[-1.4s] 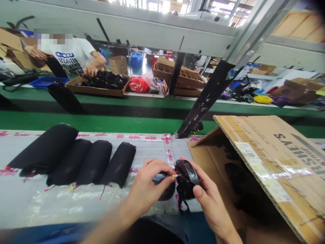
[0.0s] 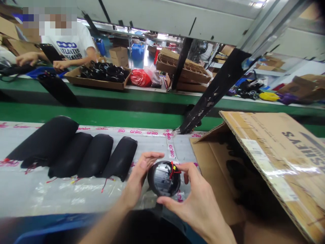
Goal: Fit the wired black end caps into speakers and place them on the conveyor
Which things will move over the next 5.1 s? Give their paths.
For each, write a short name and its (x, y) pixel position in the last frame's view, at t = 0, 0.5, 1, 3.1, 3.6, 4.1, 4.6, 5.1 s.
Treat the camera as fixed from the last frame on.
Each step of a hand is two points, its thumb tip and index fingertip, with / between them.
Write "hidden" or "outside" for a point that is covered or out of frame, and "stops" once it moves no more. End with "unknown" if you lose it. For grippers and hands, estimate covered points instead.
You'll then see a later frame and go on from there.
black cylindrical speaker: (160, 182) (164, 181) (166, 182) (131, 95) (121, 98) stops
black end cap with strap: (166, 179) (166, 174) (166, 176) (129, 86) (119, 87) stops
black cylindrical speaker: hidden (187, 113) (187, 113) (187, 113) (187, 113) (176, 104) (160, 168) (159, 173)
left hand: (148, 159)/(160, 158) (151, 164)/(164, 159) (150, 174)/(155, 166) (136, 96)/(132, 92) (175, 117)/(177, 111) (175, 116)/(172, 100) (172, 186)/(159, 152) (156, 192)/(157, 157)
right hand: (160, 196)/(174, 169) (175, 176)/(177, 166) (176, 179)/(175, 168) unknown

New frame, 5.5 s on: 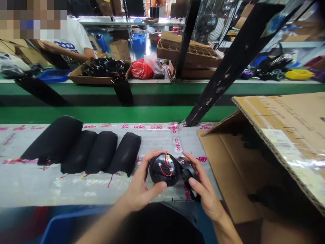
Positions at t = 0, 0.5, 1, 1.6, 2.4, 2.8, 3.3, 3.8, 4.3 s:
black end cap with strap: (187, 173) (187, 176) (193, 164) stops
left hand: (165, 182)/(159, 153) (165, 186)/(166, 187) (165, 182)/(167, 183) (167, 184)/(168, 182) (155, 185)/(154, 181) (156, 181)/(153, 180) (156, 185)/(156, 184) (158, 179)/(164, 165) (158, 180)/(157, 152)
right hand: (190, 176)/(185, 155) (186, 180)/(185, 156) (192, 171)/(192, 154) (182, 183)/(171, 184) (182, 181)/(174, 184) (175, 184)/(173, 186) (176, 181)/(173, 185) (170, 187)/(168, 186) (168, 181)/(175, 154)

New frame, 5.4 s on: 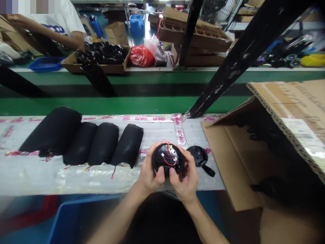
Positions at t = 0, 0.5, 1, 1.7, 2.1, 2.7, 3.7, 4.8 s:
black end cap with strap: (197, 156) (196, 156) (202, 151) (195, 153) (198, 153) (195, 158) (192, 161) (177, 159)
left hand: (164, 167)/(159, 144) (160, 158)/(163, 158) (170, 156)/(164, 152) (177, 153)/(180, 157) (177, 153)/(179, 157) (176, 155)/(178, 156) (174, 161)/(179, 161) (171, 163)/(169, 154)
right hand: (170, 166)/(176, 148) (194, 164)/(197, 145) (210, 156)/(192, 144) (206, 155)/(190, 135) (208, 165)/(193, 134) (202, 169)/(189, 139) (194, 176)/(186, 142) (174, 177)/(176, 143)

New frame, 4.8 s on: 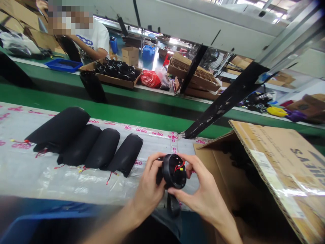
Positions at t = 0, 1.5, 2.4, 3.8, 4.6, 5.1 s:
black cylindrical speaker: (164, 172) (166, 174) (167, 175) (166, 174) (156, 103) (141, 97)
black end cap with strap: (175, 171) (167, 170) (168, 171) (166, 170) (160, 91) (141, 87)
left hand: (169, 175)/(169, 166) (158, 191)/(162, 155) (157, 162)/(168, 156) (155, 151)/(165, 148) (158, 114)/(153, 98) (140, 106)/(137, 104)
right hand: (171, 188)/(176, 157) (180, 173)/(179, 165) (181, 175)/(181, 166) (193, 176)/(189, 160) unknown

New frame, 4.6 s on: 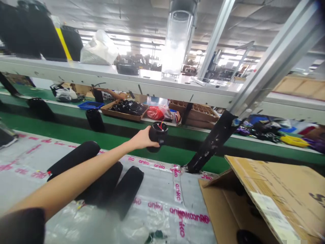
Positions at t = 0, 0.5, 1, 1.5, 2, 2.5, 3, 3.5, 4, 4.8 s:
black cylindrical speaker: (156, 138) (144, 134) stops
black end cap with strap: (159, 128) (144, 127) stops
black cylindrical speaker: (126, 191) (126, 191) (144, 194) (176, 211) (169, 212) (167, 218) (168, 218) (168, 215) (169, 216) (173, 221)
black end cap with strap: (249, 238) (249, 238) (249, 238) (249, 238) (249, 238) (249, 238) (249, 238) (249, 238) (225, 234) (205, 224)
left hand: (159, 146)/(155, 132) (144, 138)/(142, 136) (134, 213)/(153, 180) (144, 204)/(144, 178) (162, 225)/(160, 193) (162, 226)/(159, 197) (162, 228)/(160, 195) (162, 226)/(161, 192) (180, 232)/(182, 208) (181, 206)/(182, 210)

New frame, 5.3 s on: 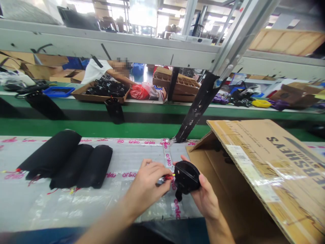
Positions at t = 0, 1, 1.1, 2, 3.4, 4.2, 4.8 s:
black cylindrical speaker: (162, 180) (161, 180) (161, 179) (159, 180) (155, 181) (154, 178) (156, 183)
black end cap with strap: (186, 177) (181, 180) (181, 183) (178, 183) (162, 180) (167, 181) (160, 180)
left hand: (171, 176)/(173, 178) (166, 175)/(170, 177) (169, 177)/(171, 179) (161, 178)/(167, 177) (149, 176)/(156, 171) (155, 181)/(160, 182) (138, 170)/(149, 166)
right hand: (198, 172)/(181, 160) (188, 183)/(176, 164) (184, 189)/(177, 165) (185, 179)/(173, 166) (146, 201)/(167, 167) (164, 202)/(172, 167) (145, 197)/(166, 167)

